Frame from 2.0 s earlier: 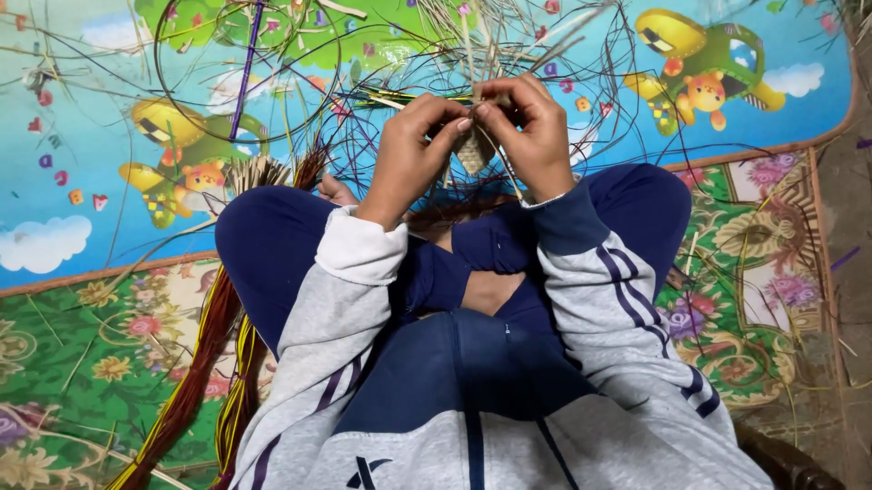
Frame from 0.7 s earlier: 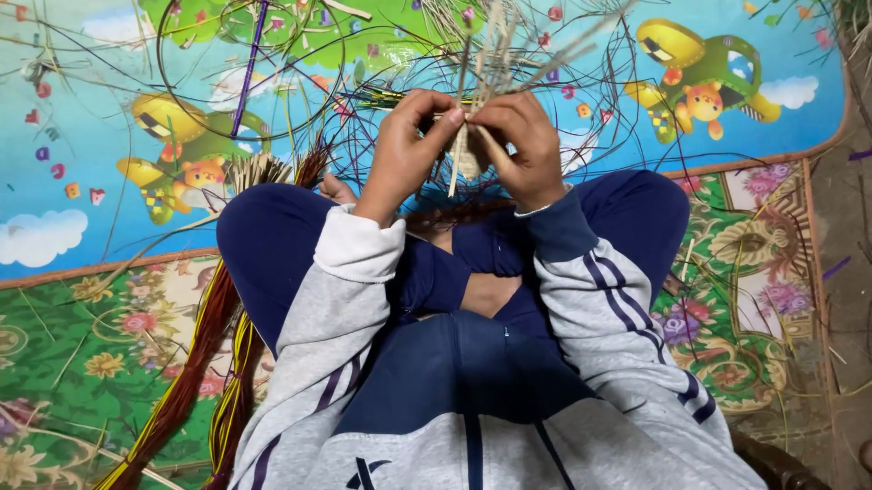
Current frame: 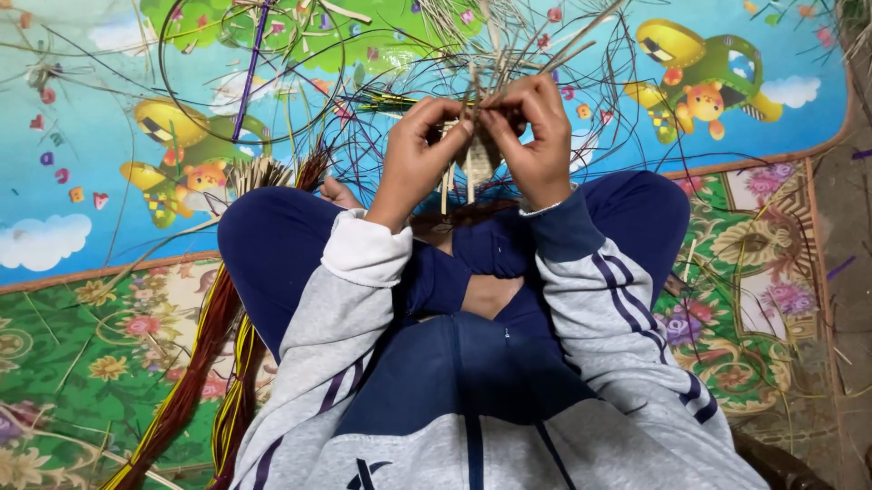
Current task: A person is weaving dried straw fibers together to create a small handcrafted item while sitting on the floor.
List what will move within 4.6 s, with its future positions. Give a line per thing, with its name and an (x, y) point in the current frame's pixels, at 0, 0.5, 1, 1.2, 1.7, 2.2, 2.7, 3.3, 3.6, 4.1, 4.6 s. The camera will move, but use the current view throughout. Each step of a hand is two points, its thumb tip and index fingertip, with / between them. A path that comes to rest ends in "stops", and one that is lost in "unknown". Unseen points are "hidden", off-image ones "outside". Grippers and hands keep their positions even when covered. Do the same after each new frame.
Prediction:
small woven straw piece: (477, 143) (483, 119) (470, 134) (472, 142) (472, 139) (480, 131) (478, 134) (480, 125) (481, 128) (474, 130) (489, 106)
left hand: (467, 128)/(468, 119) (467, 124)/(469, 126) (469, 123)/(468, 118) (473, 125)/(465, 125) (467, 131)/(461, 123) (466, 130)/(462, 115) (489, 156)/(477, 126) (460, 127)/(463, 111) (461, 129)/(467, 129) (463, 134)/(458, 129) (450, 132)/(455, 127)
right hand: (484, 114)/(489, 113) (464, 140)/(460, 143) (484, 113)/(476, 102) (479, 119)/(473, 112) (484, 131)/(473, 127) (495, 116)/(495, 95) (479, 122)/(482, 104) (489, 122)/(488, 112) (503, 107)/(496, 88) (473, 123)/(469, 101) (467, 142)/(464, 138)

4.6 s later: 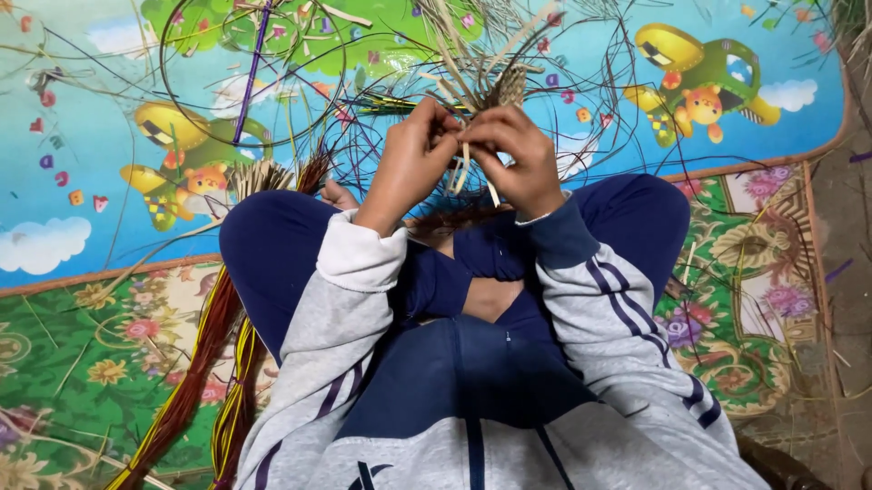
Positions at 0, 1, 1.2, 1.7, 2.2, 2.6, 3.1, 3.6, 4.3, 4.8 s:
small woven straw piece: (488, 109) (476, 117) (474, 125) (483, 119) (477, 126) (476, 153) (477, 133) (480, 125) (477, 143) (480, 128)
left hand: (448, 135)/(454, 129) (451, 125)/(454, 117) (455, 125)/(454, 120) (459, 126)/(459, 121) (458, 124)/(462, 122) (479, 144)/(472, 131) (467, 129)/(471, 123) (467, 122)/(464, 126) (469, 127)/(468, 128) (474, 121)/(463, 110)
right hand: (466, 144)/(462, 141) (495, 137)/(476, 121) (468, 150)/(469, 114) (481, 143)/(480, 121) (470, 136)/(462, 137) (482, 120)/(476, 119) (478, 131)/(478, 126) (473, 137)/(466, 136) (482, 128)/(472, 125) (493, 111)/(488, 95)

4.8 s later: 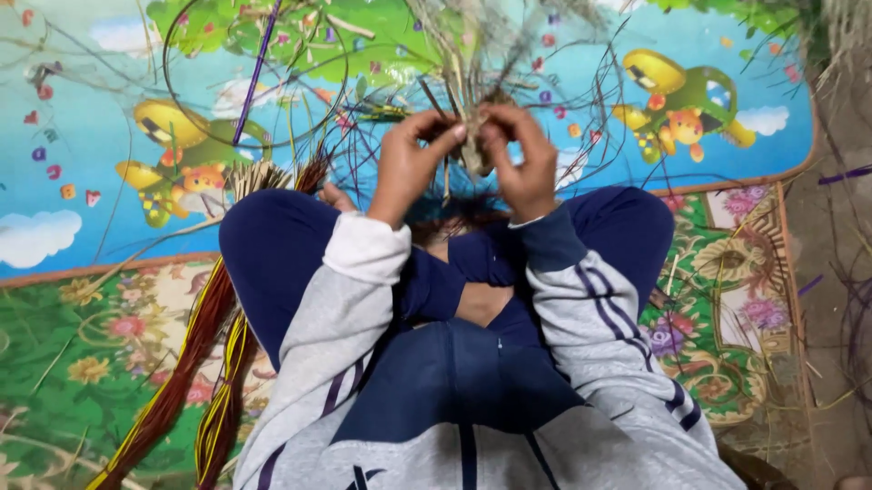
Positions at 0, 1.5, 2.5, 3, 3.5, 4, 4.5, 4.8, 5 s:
small woven straw piece: (474, 142) (471, 117) (478, 136) (467, 150) (473, 139) (475, 145) (472, 149) (485, 143) (501, 135)
left hand: (468, 135)/(458, 125) (461, 116)/(448, 120) (474, 141)/(475, 126) (470, 141)/(467, 126) (465, 136)/(459, 132) (471, 139)/(474, 130) (472, 147)/(462, 118) (485, 147)/(454, 77) (417, 85)/(366, 37)
right hand: (488, 125)/(483, 111) (456, 160)/(449, 157) (478, 129)/(480, 120) (477, 132)/(475, 125) (444, 173)/(439, 166) (479, 137)/(476, 132) (484, 138)/(476, 135) (488, 131)/(490, 128) (513, 117)/(514, 122)

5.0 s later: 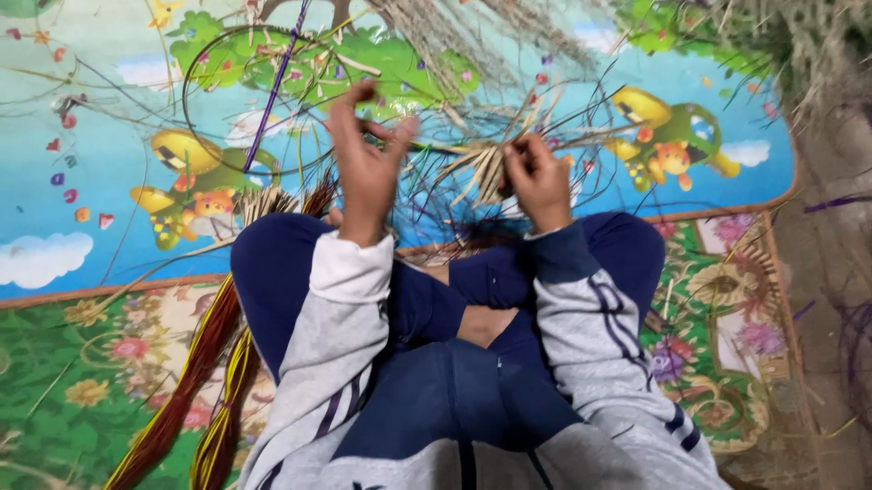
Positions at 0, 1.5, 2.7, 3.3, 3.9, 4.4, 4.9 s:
small woven straw piece: (496, 166) (490, 154) (557, 163) (558, 154) (558, 135) (572, 120) (531, 154)
left hand: (418, 121)/(372, 80) (483, 145)/(486, 144) (556, 158)/(551, 154) (553, 151)/(552, 148) (537, 126)/(542, 126) (537, 118)/(543, 118) (521, 142)/(520, 141)
right hand: (507, 150)/(508, 154) (494, 145)/(491, 141) (566, 145)/(569, 142) (556, 135)/(561, 137) (544, 148)/(546, 142) (593, 149)/(576, 132) (529, 157)/(525, 147)

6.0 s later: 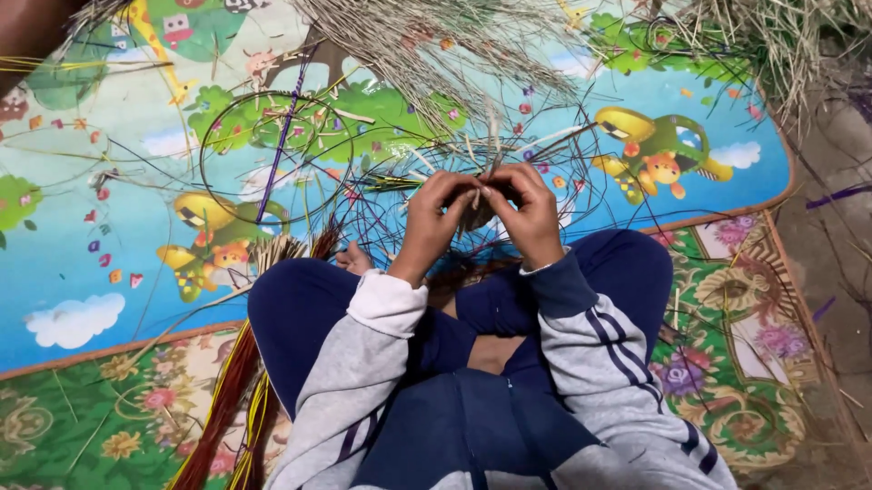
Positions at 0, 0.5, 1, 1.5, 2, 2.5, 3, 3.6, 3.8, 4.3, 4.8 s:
small woven straw piece: (480, 201) (480, 195) (472, 197) (469, 198) (475, 200) (470, 176) (466, 194) (466, 182) (466, 173) (458, 191) (457, 199)
left hand: (471, 190)/(478, 182) (463, 185)/(469, 185) (462, 183)/(463, 183) (459, 179)/(458, 174) (469, 188)/(470, 183) (450, 167)/(438, 159) (461, 183)/(456, 171) (461, 178)/(459, 171) (457, 178)/(446, 168) (459, 186)/(454, 176) (461, 185)/(454, 174)
right hand: (483, 188)/(487, 179) (472, 196)/(469, 194) (479, 205)/(469, 187) (475, 192)/(473, 183) (478, 183)/(475, 177) (502, 159)/(491, 154) (462, 176)/(464, 160) (472, 183)/(463, 182) (483, 191)/(463, 188) (470, 181)/(466, 170) (468, 176)/(462, 168)

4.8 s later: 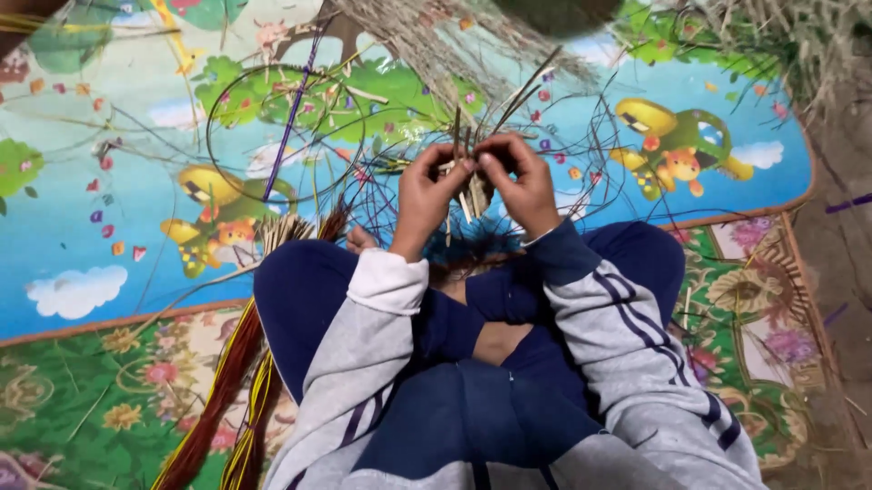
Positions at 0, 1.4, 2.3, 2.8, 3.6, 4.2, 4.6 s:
left hand: (477, 166)/(470, 155) (479, 183)/(473, 173) (468, 169)/(459, 174) (477, 181)/(469, 178) (472, 172)/(475, 172) (469, 171)/(474, 168) (461, 173)/(469, 173)
right hand: (485, 156)/(479, 147) (473, 179)/(469, 173) (485, 169)/(494, 158) (498, 179)/(508, 143) (494, 178)/(493, 171) (480, 168)/(476, 153) (478, 178)/(473, 182)

